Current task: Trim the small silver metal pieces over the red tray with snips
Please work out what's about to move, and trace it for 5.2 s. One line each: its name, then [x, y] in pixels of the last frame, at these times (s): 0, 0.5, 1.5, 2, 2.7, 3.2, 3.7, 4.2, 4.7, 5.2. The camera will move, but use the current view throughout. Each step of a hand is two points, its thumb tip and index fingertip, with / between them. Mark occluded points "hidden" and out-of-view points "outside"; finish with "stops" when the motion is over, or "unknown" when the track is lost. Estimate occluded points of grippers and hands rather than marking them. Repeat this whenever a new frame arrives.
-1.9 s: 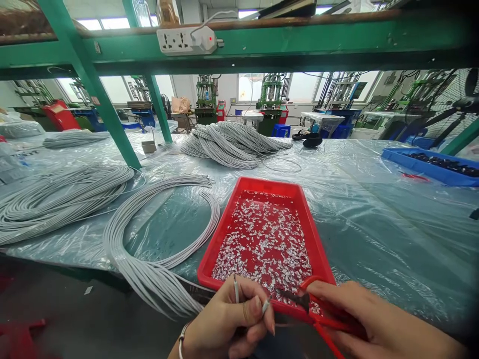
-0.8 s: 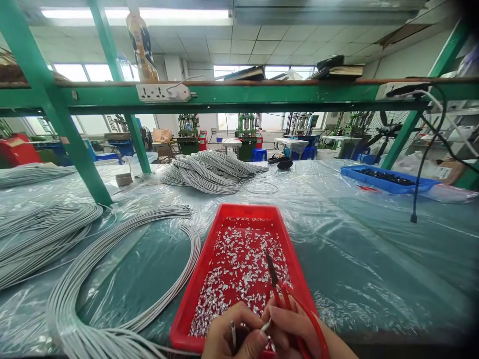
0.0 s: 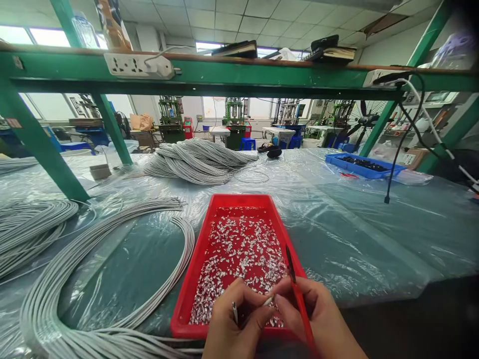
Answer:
red-handled snips: [299, 297] [285, 286] [282, 281] [284, 284] [270, 275] [273, 276] [283, 278] [294, 280] [292, 305] [297, 286]
grey cable with stripped ends: [267, 302] [258, 301] [256, 302] [255, 303] [247, 303] [261, 315] [257, 307] [267, 305] [265, 301] [262, 298]
left hand: [274, 301]/[266, 314] [267, 302]/[254, 315] [254, 289]/[260, 313] [253, 286]/[256, 311] [245, 302]/[246, 325] [261, 313]/[257, 325] [254, 298]/[258, 316] [273, 307]/[266, 321] [270, 300]/[261, 315] [266, 296]/[258, 308]
right hand: [263, 303]/[272, 299] [264, 281]/[272, 303] [255, 300]/[262, 298] [253, 296]/[258, 296] [242, 284]/[247, 296] [252, 281]/[256, 296] [270, 277]/[257, 296] [266, 301]/[270, 299] [264, 293]/[277, 305] [261, 285]/[276, 300]

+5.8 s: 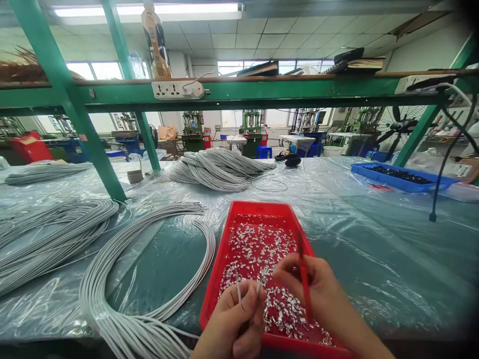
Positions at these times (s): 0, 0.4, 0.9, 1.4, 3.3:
red-handled snips: [304, 273] [311, 299] [322, 326] [325, 327] [327, 321]
grey cable with stripped ends: [258, 289] [272, 290] [284, 300] stops
left hand: [257, 286]/[263, 308] [278, 292]/[274, 286] [290, 300]/[283, 298] [289, 299]/[284, 298] [288, 302]/[287, 301]
right hand: [272, 268]/[278, 277] [304, 316]/[292, 276] [338, 357]/[305, 300] outside/[304, 305] outside/[300, 298]

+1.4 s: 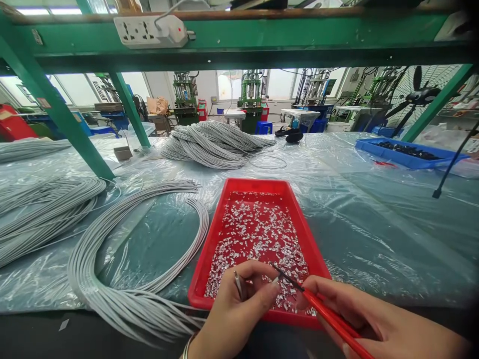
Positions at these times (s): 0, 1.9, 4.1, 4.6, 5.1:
grey cable with stripped ends: [275, 281] [276, 282] [273, 288] [269, 289] [268, 300]
left hand: [282, 281]/[276, 278] [280, 284]/[279, 281] [280, 287]/[273, 294] [272, 285]/[271, 296] [272, 287]/[274, 308]
right hand: [331, 341]/[297, 284] [327, 350]/[292, 274] unknown

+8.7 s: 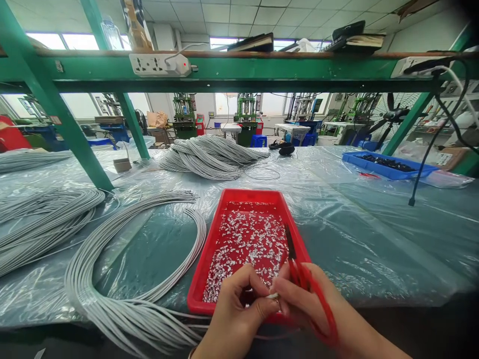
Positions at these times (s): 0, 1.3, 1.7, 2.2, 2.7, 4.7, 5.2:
red-handled snips: [301, 277] [300, 271] [314, 278] [320, 279] hidden hidden hidden
grey cable with stripped ends: [272, 297] [258, 306] [267, 291] [275, 289] [268, 300] [261, 278] [262, 279]
left hand: [282, 296]/[264, 301] [262, 283]/[265, 305] [273, 283]/[270, 302] [276, 289]/[271, 303] [264, 316]/[257, 318] [267, 275]/[259, 287] [270, 277]/[259, 288]
right hand: [269, 283]/[282, 299] [263, 287]/[265, 281] [269, 284]/[284, 289] [272, 281]/[285, 288] unknown

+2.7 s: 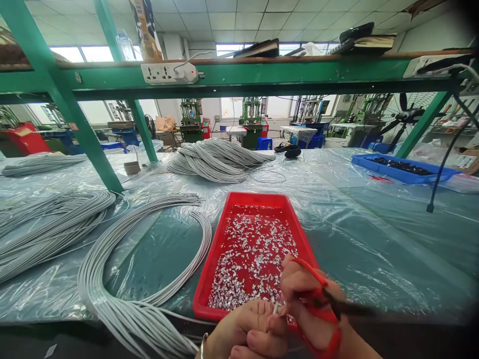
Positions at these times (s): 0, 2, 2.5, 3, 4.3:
red-handled snips: hidden hidden hidden [299, 315] [318, 305]
grey cable with stripped ends: [275, 309] [267, 285] [269, 287] [265, 289] [273, 292]
left hand: [272, 326]/[264, 328] [275, 283]/[266, 294] [277, 286]/[266, 296] [262, 288]/[259, 294] [276, 292]/[277, 299]

